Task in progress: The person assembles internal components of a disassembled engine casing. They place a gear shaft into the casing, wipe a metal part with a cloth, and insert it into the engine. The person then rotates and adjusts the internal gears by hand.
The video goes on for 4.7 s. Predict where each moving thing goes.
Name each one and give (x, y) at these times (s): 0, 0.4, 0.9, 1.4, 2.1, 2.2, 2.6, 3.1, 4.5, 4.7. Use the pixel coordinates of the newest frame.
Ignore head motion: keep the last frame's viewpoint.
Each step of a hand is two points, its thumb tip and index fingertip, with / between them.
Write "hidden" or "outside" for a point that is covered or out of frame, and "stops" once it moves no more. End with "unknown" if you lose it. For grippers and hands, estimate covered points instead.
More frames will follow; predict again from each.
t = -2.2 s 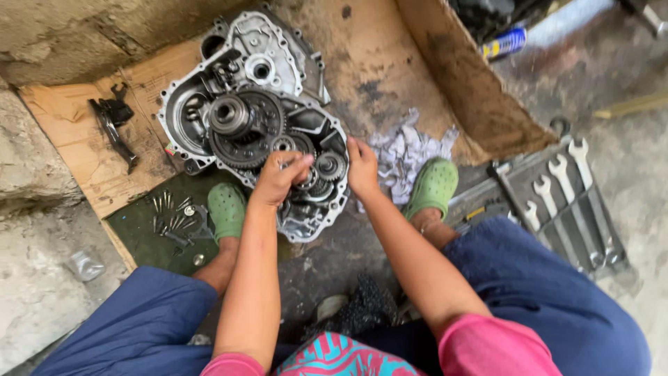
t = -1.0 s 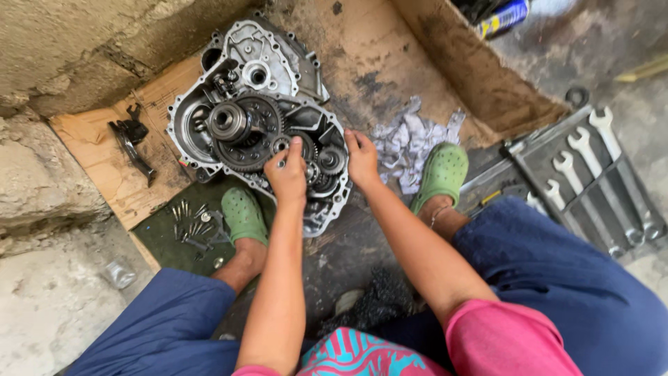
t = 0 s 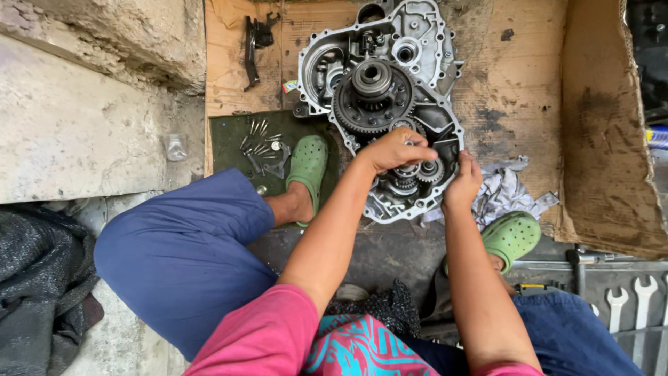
left hand: (443, 156)/(419, 163) (434, 115)/(424, 144) (450, 133)/(433, 148) (442, 140)/(422, 159) (447, 131)/(426, 152) (446, 153)/(423, 162) (444, 144)/(427, 148) (444, 130)/(423, 152) (452, 142)/(435, 158) (452, 141)/(436, 157)
right hand: (467, 143)/(455, 144) (465, 140)/(454, 138) (470, 134)/(455, 138) (471, 134)/(460, 136) (471, 137)/(458, 140) (470, 137)/(456, 142) (470, 137)/(457, 141) (468, 137)/(457, 141) (420, 170)/(428, 148) (421, 167)/(430, 147)

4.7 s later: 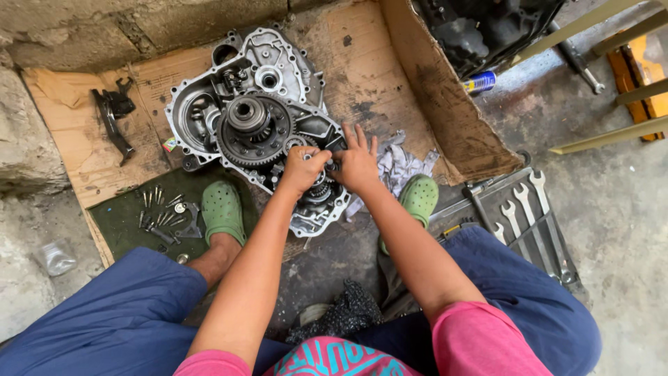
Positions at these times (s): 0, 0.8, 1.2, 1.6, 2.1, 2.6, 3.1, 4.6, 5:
engine casing half with gears: (286, 158) (286, 158) (286, 158) (286, 158) (286, 158) (287, 163) (292, 161) (296, 185) (290, 184)
left hand: (338, 143)/(331, 161) (335, 143)/(329, 160) (336, 145)/(329, 162) (337, 143)/(333, 158) (343, 146)/(334, 158) (206, 76)/(214, 102) (244, 86)/(239, 107) (215, 142)/(209, 163) (207, 148)/(211, 173)
right hand: (324, 173)/(324, 153) (324, 167)/(331, 157) (325, 164)/(330, 157) (326, 163)/(329, 155) (330, 165)/(335, 148) (346, 155)/(359, 161) (348, 155)/(361, 157) (350, 154)/(361, 152) (340, 152)/(351, 148)

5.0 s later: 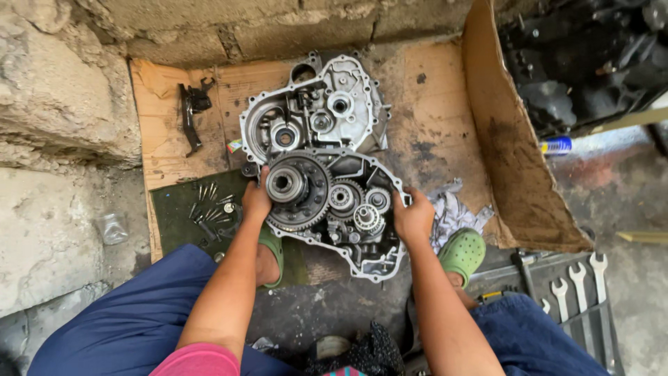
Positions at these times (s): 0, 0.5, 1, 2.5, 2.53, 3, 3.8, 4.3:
engine casing half with gears: (336, 209) (339, 208) (337, 208) (346, 201) (347, 200) (365, 205) (361, 212) (359, 213)
left hand: (269, 159)/(264, 181) (269, 158)/(266, 184) (270, 157)/(264, 179) outside outside (181, 241)/(177, 239) (213, 253)/(208, 248) (206, 248)/(201, 246)
right hand: (394, 190)/(406, 187) (394, 188)/(406, 186) (393, 190)/(404, 187) (399, 183)/(412, 181) (401, 184)/(414, 182) (420, 196)/(429, 198) (416, 201)/(425, 202) (416, 202)/(423, 202)

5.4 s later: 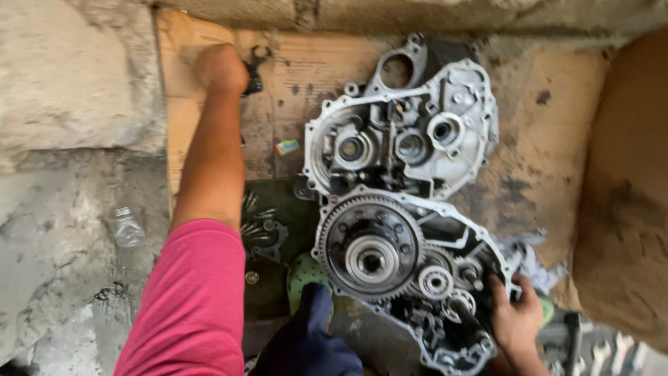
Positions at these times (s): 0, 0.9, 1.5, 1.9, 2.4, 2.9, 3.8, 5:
engine casing half with gears: (417, 274) (395, 260) (407, 264) stops
forked metal lever with plate: (252, 73) (197, 112) (502, 204) (633, 341) outside outside (541, 363) outside
stained white cloth: (530, 263) (530, 263) (530, 263) (530, 263) (530, 263) (530, 263) (497, 263) (596, 366)
left hand: (235, 54)/(233, 49) (203, 95)/(203, 96) (482, 193)/(457, 189) (613, 345)/(586, 335) outside outside (527, 375)/(490, 368) outside
right hand: (494, 278)/(502, 278) (483, 271)/(498, 270) (543, 309)/(543, 297) outside outside outside (562, 245)/(571, 246) outside

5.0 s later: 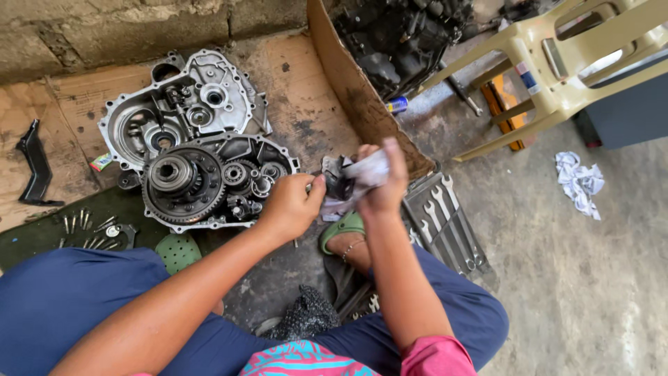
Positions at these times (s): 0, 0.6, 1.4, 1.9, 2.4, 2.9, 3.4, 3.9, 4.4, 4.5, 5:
forked metal lever with plate: (336, 180) (320, 198) (318, 187) (322, 203) (333, 197) (330, 194) (325, 193) (306, 197) (271, 201) (273, 205) (269, 224)
stained white cloth: (363, 178) (331, 208) (332, 204) (341, 222) (342, 219) (338, 208) (356, 183) (399, 181) (405, 187) (405, 190) (376, 197)
left hand: (324, 178)/(313, 194) (315, 190)/(312, 208) (311, 183)/(295, 200) (309, 181)/(299, 205) (293, 159)/(273, 196) (306, 174)/(296, 194) (284, 155)/(275, 182) (280, 150)/(266, 180) (247, 154)/(245, 180) (250, 159)/(247, 185) (244, 180)/(247, 201)
right hand: (396, 140)/(377, 155) (330, 179)/(343, 197) (380, 174)/(353, 182) (377, 178)/(362, 211) (392, 147)/(372, 168) (375, 154)/(362, 171) (383, 158)/(367, 161) (435, 147)/(421, 153) (451, 155)/(438, 163) (450, 160)/(438, 166) (420, 168)/(410, 171)

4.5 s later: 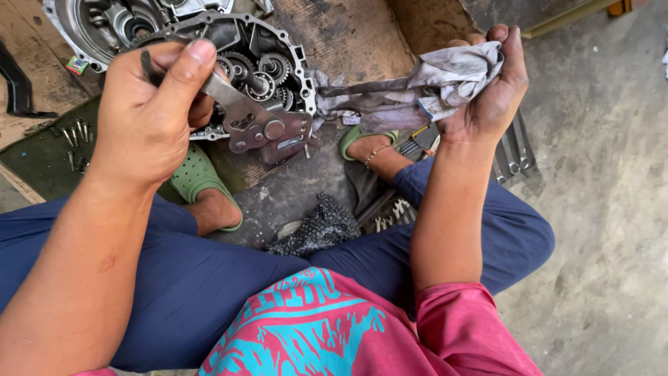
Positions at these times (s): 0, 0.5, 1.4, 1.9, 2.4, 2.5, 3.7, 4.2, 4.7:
forked metal lever with plate: (248, 119) (252, 143) (183, 190) (156, 178) (157, 180) (159, 169) (302, 176) (308, 132) (322, 143)
stained white cloth: (444, 84) (406, 94) (372, 56) stops
left hand: (200, 49)/(208, 92) (204, 83)/(218, 114) (145, 153)/(148, 178) (118, 157)/(125, 172) (136, 179)/(131, 182) (149, 177)/(142, 175) (289, 211)/(282, 191) (272, 169)/(263, 149) (277, 187)/(271, 176)
right hand: (520, 33)/(498, 44) (470, 49)/(454, 54) (324, 131)/(329, 127) (318, 133)/(322, 134) (318, 136)/(324, 136) (319, 133)/(325, 133) (312, 139)/(305, 158) (374, 109)/(347, 100) (400, 110)/(363, 112)

